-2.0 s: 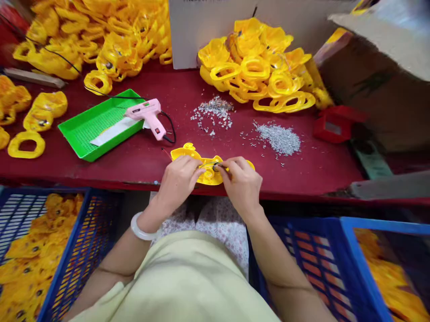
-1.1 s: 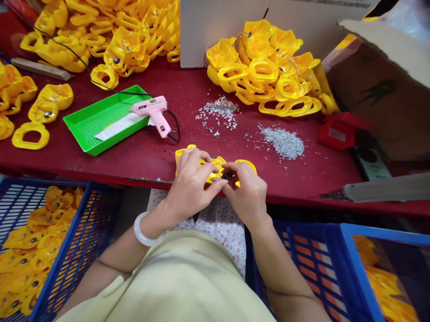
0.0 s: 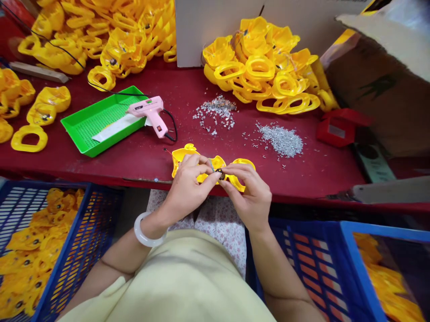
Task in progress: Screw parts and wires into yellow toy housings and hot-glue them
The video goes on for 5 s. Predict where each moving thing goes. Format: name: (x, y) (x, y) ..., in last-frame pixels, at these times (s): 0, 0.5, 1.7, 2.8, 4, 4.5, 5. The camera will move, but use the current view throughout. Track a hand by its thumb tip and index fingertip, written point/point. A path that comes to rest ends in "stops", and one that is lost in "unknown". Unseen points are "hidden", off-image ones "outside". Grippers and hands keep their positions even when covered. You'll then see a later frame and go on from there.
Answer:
round black component with wires: (221, 174) (232, 177) (211, 173) (211, 172) (211, 174) (210, 170) (210, 170)
left hand: (218, 172)/(216, 181) (206, 152)/(201, 159) (205, 177)/(201, 181) (205, 178)/(201, 182) (204, 178)/(202, 183) (200, 163)/(192, 175) (200, 161)/(194, 173)
right hand: (222, 182)/(223, 172) (234, 182)/(236, 176) (216, 173)/(213, 173) (215, 180)/(214, 177) (209, 177)/(223, 165) (209, 189)/(207, 185) (185, 189)/(182, 191)

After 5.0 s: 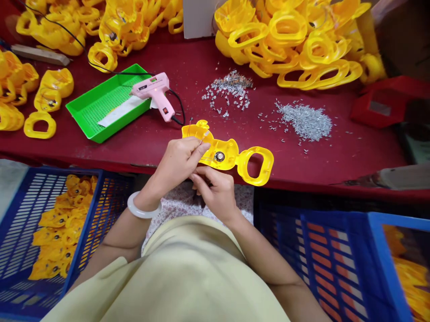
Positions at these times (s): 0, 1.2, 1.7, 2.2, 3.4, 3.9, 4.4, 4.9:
yellow toy housing with ring handle: (224, 156) (224, 151) (222, 152) (222, 152) (222, 152) (222, 152) (220, 149) (219, 149)
gray electric screwdriver: (403, 177) (403, 177) (403, 177) hidden (324, 200) (319, 191) (316, 131) (298, 111)
left hand: (209, 144)/(202, 158) (211, 157)/(207, 147) (217, 112)/(219, 109) (221, 109)/(224, 111) (224, 182)/(219, 182) (226, 182)/(221, 182) (216, 170)/(225, 165) (219, 165)/(226, 164)
right hand: (193, 174)/(189, 176) (288, 164)/(298, 147) unknown

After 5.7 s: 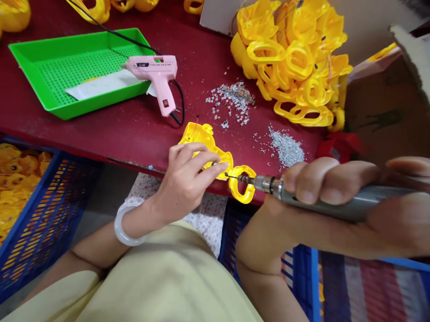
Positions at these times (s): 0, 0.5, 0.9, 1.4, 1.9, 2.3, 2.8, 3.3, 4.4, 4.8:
yellow toy housing with ring handle: (215, 156) (218, 158) (218, 158) (217, 157) (214, 156) (212, 153) (213, 153) (221, 162) stops
gray electric screwdriver: (343, 199) (409, 257) (406, 257) (384, 237) (350, 166) (324, 156) (332, 133) outside outside outside
left hand: (215, 174)/(228, 168) (236, 194)/(227, 192) (236, 192)/(226, 192) (233, 189)/(230, 186) (224, 178)/(220, 176) (224, 177)/(218, 176) (224, 177)/(218, 177) (228, 156)/(228, 150) (224, 119)/(229, 126) (230, 203)/(225, 203)

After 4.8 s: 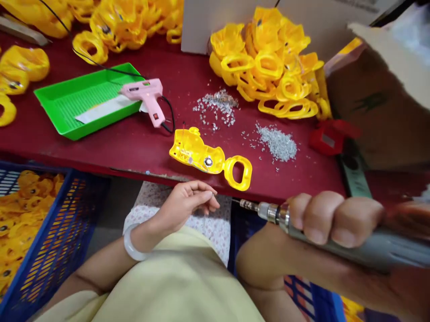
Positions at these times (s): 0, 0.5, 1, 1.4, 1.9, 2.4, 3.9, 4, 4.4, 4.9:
gray electric screwdriver: (356, 240) (306, 217) (301, 216) (299, 209) (292, 158) (274, 156) hidden (374, 225) stops
left hand: (217, 194)/(215, 196) (216, 193)/(213, 194) (216, 192)/(213, 193) (210, 190)/(210, 183) (203, 170)/(214, 148) (202, 165)/(213, 149) (196, 179)/(194, 160) (197, 179)/(192, 160) (196, 175)/(195, 158) (192, 170)/(191, 148)
right hand: outside/(425, 217) (335, 224)/(327, 194) (343, 222)/(337, 193) (352, 216)/(345, 191) (269, 144)/(274, 133) (251, 149)/(260, 135) unknown

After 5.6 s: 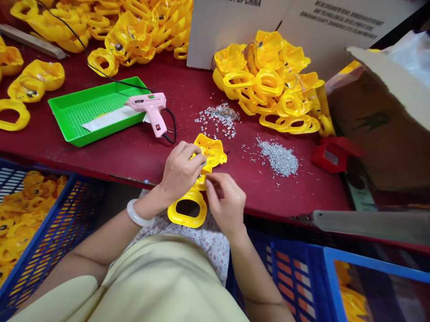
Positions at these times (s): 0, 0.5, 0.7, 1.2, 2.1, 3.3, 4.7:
gray electric screwdriver: (373, 224) (373, 224) (373, 224) (373, 224) (373, 224) outside (380, 233)
left hand: (203, 161)/(203, 164) (205, 170)/(206, 171) (204, 171)/(205, 172) (216, 145)/(218, 132) (214, 159)/(215, 159) (216, 161)/(214, 160) (227, 192)/(230, 194)
right hand: (209, 182)/(204, 177) (209, 161)/(209, 160) (207, 161)/(211, 163) (213, 162)/(210, 160) (222, 159)/(224, 156) (397, 181)/(415, 179) unknown

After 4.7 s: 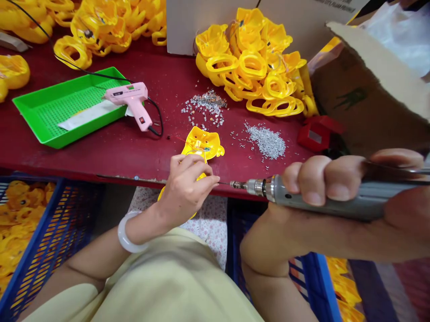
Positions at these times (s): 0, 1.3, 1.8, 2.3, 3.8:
gray electric screwdriver: (349, 196) (319, 145) (321, 117) (338, 97) (368, 170)
left hand: (216, 179)/(219, 181) (203, 150)/(201, 152) (205, 151)/(199, 154) (201, 150)/(196, 155) unknown
right hand: (418, 161)/(402, 162) (331, 127)/(331, 119) (272, 102)/(276, 97) (250, 100)/(235, 103) (330, 163)/(349, 155)

